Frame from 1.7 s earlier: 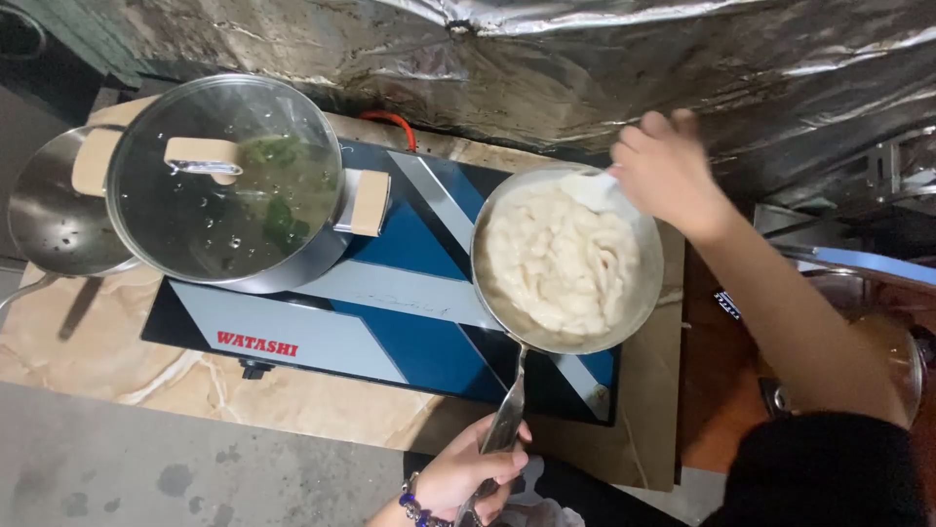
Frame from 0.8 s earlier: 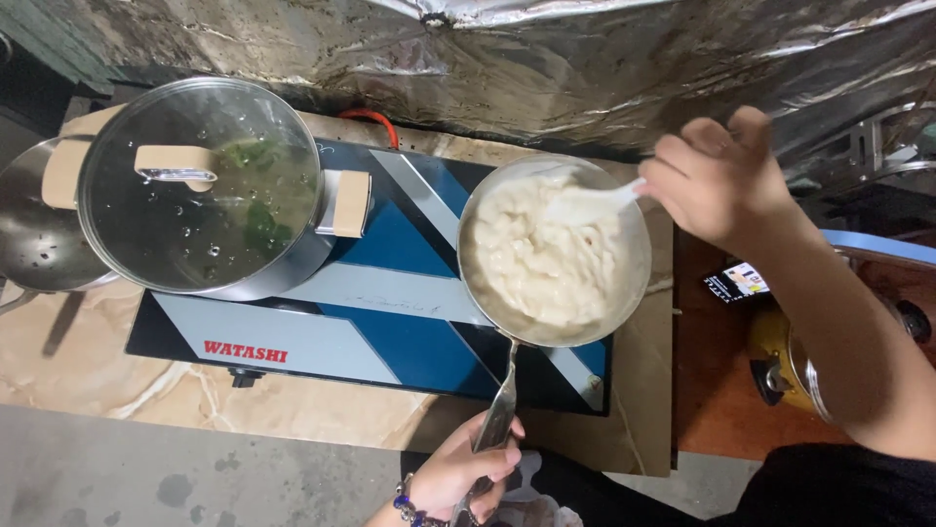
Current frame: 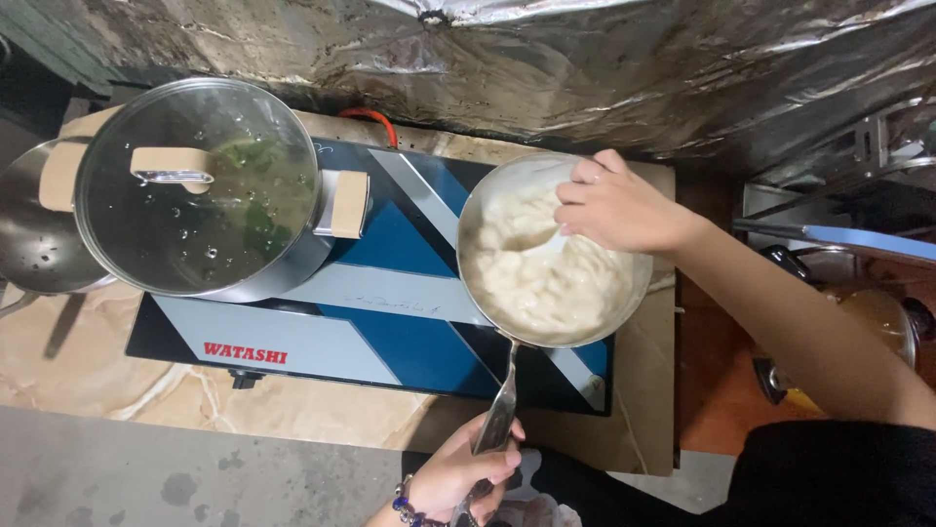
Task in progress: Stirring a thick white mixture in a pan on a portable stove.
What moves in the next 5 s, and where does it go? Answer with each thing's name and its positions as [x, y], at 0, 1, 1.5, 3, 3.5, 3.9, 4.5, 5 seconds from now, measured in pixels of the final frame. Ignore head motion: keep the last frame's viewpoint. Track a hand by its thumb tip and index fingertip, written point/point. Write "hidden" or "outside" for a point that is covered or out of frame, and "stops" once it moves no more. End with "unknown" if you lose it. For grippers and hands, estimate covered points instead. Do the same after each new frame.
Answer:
white plastic rice paddle: [548, 247] [620, 216] [572, 243] [624, 265] [591, 214] [554, 259] [619, 217] [537, 189]
right hand: [561, 228]/[577, 227] [627, 192]/[642, 196] [581, 221]/[596, 221] [667, 270]/[706, 266] [602, 221]/[627, 198] [561, 264]/[590, 253] [647, 215]/[687, 210] [551, 181]/[555, 177]

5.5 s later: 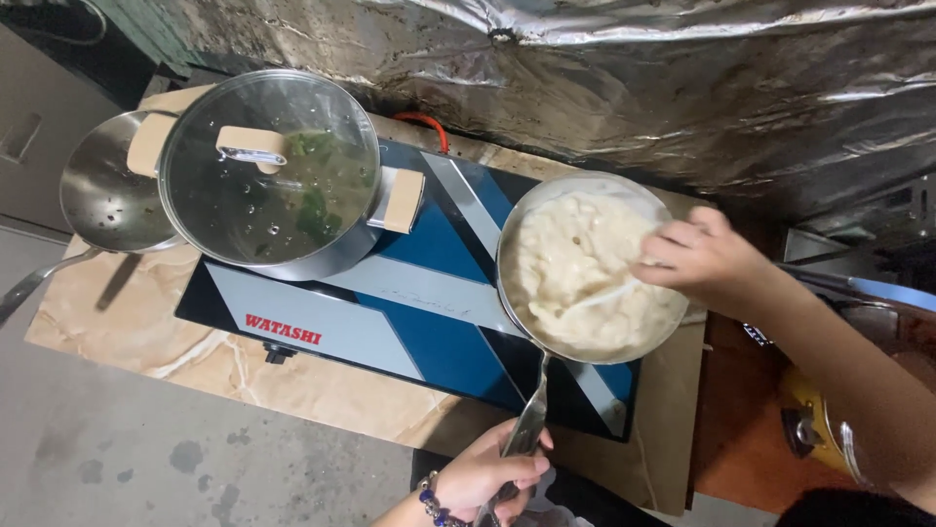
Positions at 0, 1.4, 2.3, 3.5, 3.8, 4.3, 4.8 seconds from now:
white plastic rice paddle: [608, 294] [618, 283] [571, 236] [670, 317] [686, 315] [674, 325] [663, 346]
long-handled steel pan of white mixture: [592, 269] [595, 269] [596, 271] [616, 301] [615, 297] [619, 307] [619, 314]
left hand: [548, 460]/[549, 451] [544, 461]/[544, 447] [545, 462]/[546, 449] [525, 438]/[554, 442] [517, 431]/[545, 425] [529, 449]/[553, 429] [528, 449]/[545, 433]
right hand: [668, 255]/[641, 272] [659, 267]/[642, 270] [584, 229]/[584, 224] [749, 367]/[720, 345] [739, 373]/[724, 356] [707, 376]/[705, 363] [687, 392]/[698, 372]

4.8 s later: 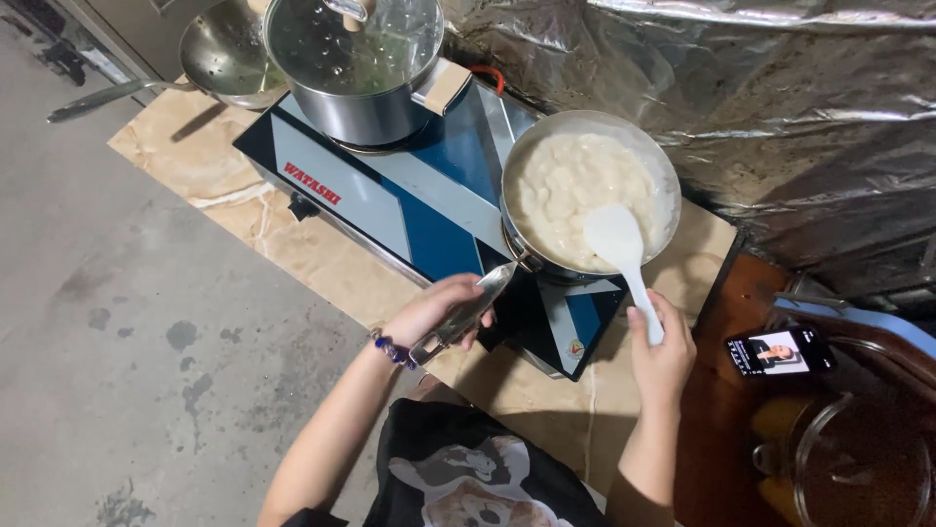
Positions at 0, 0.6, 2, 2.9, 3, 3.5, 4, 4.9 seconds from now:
white plastic rice paddle: [624, 261] [631, 273] [635, 176] [620, 156] [595, 170] [557, 223] [604, 173] [589, 198]
long-handled steel pan of white mixture: [589, 196] [590, 194] [571, 171] [571, 175] [566, 169] [576, 162] stops
left hand: [476, 293]/[495, 295] [467, 338]/[469, 289] [459, 333]/[462, 293] [462, 334]/[463, 296] [454, 330]/[460, 289] [455, 327]/[473, 291] stops
right hand: [634, 307]/[649, 292] [649, 316]/[673, 310] [640, 184]/[655, 174] [622, 165]/[631, 147] [617, 174]/[606, 163] [577, 226]/[579, 230] [660, 177]/[632, 158] [642, 222]/[607, 203]

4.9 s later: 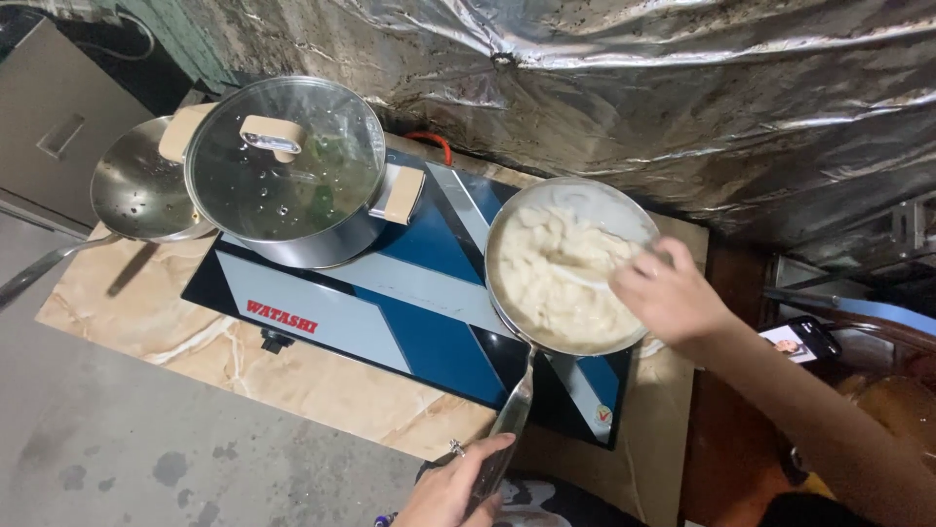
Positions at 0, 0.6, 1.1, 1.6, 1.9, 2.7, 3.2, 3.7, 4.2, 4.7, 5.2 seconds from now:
white plastic rice paddle: [589, 283] [600, 213] [618, 252] [605, 211] [597, 200] [602, 293] [611, 234] [589, 326] [591, 261] [590, 229] [589, 307]
right hand: [652, 299]/[610, 285] [636, 202]/[626, 200] [664, 239]/[666, 244] [650, 201]/[637, 218] [656, 194]/[640, 208] [660, 277]/[640, 283] [628, 232]/[656, 239] [624, 342]/[662, 348] [616, 261]/[631, 256] [605, 228]/[628, 235] [617, 323]/[654, 329]

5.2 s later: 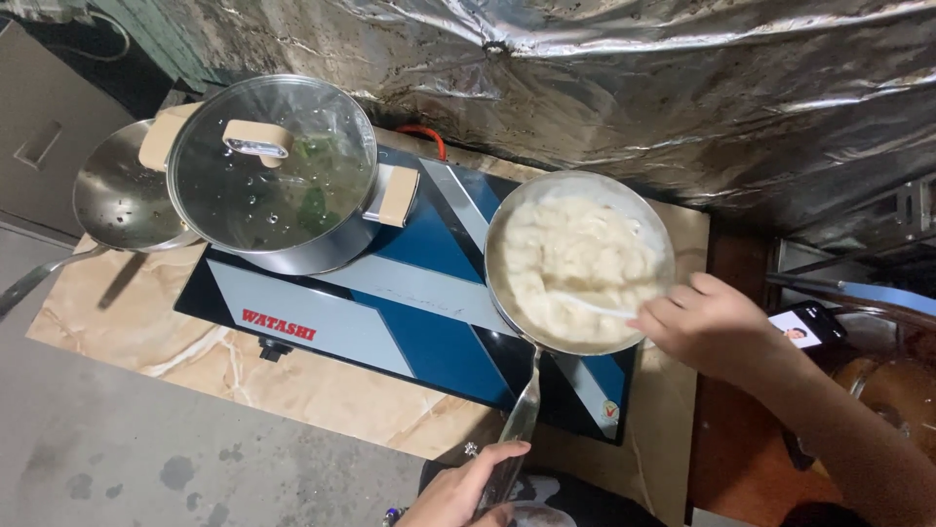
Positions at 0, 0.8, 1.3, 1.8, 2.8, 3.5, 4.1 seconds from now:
white plastic rice paddle: [597, 307] [590, 251] [576, 224] [618, 309] [688, 328] [584, 240] [604, 240]
long-handled steel pan of white mixture: [579, 263] [578, 264] [581, 272] [586, 282] [599, 297] [580, 274] [566, 257]
left hand: [520, 506]/[528, 448] [514, 498]/[529, 446] [511, 509]/[530, 449] [511, 509]/[529, 450] [515, 515]/[531, 457] [501, 520]/[530, 462] [496, 512]/[518, 462]
right hand: [626, 324]/[665, 329] [616, 250]/[637, 241] [592, 222]/[611, 231] [700, 317]/[669, 306] [778, 370]/[745, 351] [600, 203]/[595, 228] [629, 182]/[633, 227]

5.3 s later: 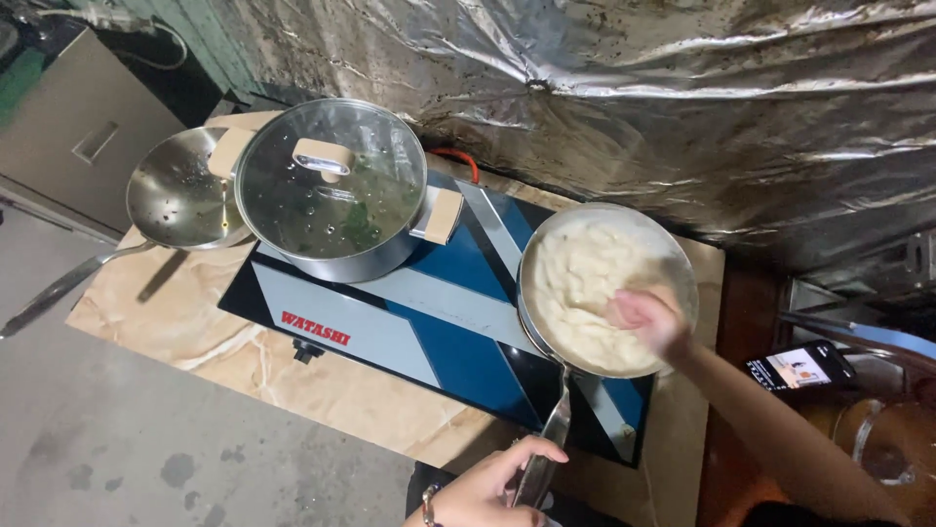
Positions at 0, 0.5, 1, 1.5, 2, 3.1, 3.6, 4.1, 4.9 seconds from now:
white plastic rice paddle: [607, 315] [578, 264] [610, 264] [626, 280] [625, 290] [584, 270] [588, 284] [592, 296] [590, 292]
right hand: [623, 297]/[654, 319] [592, 243]/[599, 277] [624, 224]/[636, 259] [640, 239]/[666, 265] [635, 251]/[663, 276] [605, 269]/[606, 304] [618, 269]/[642, 295] [629, 297]/[621, 299] [612, 289]/[646, 301]

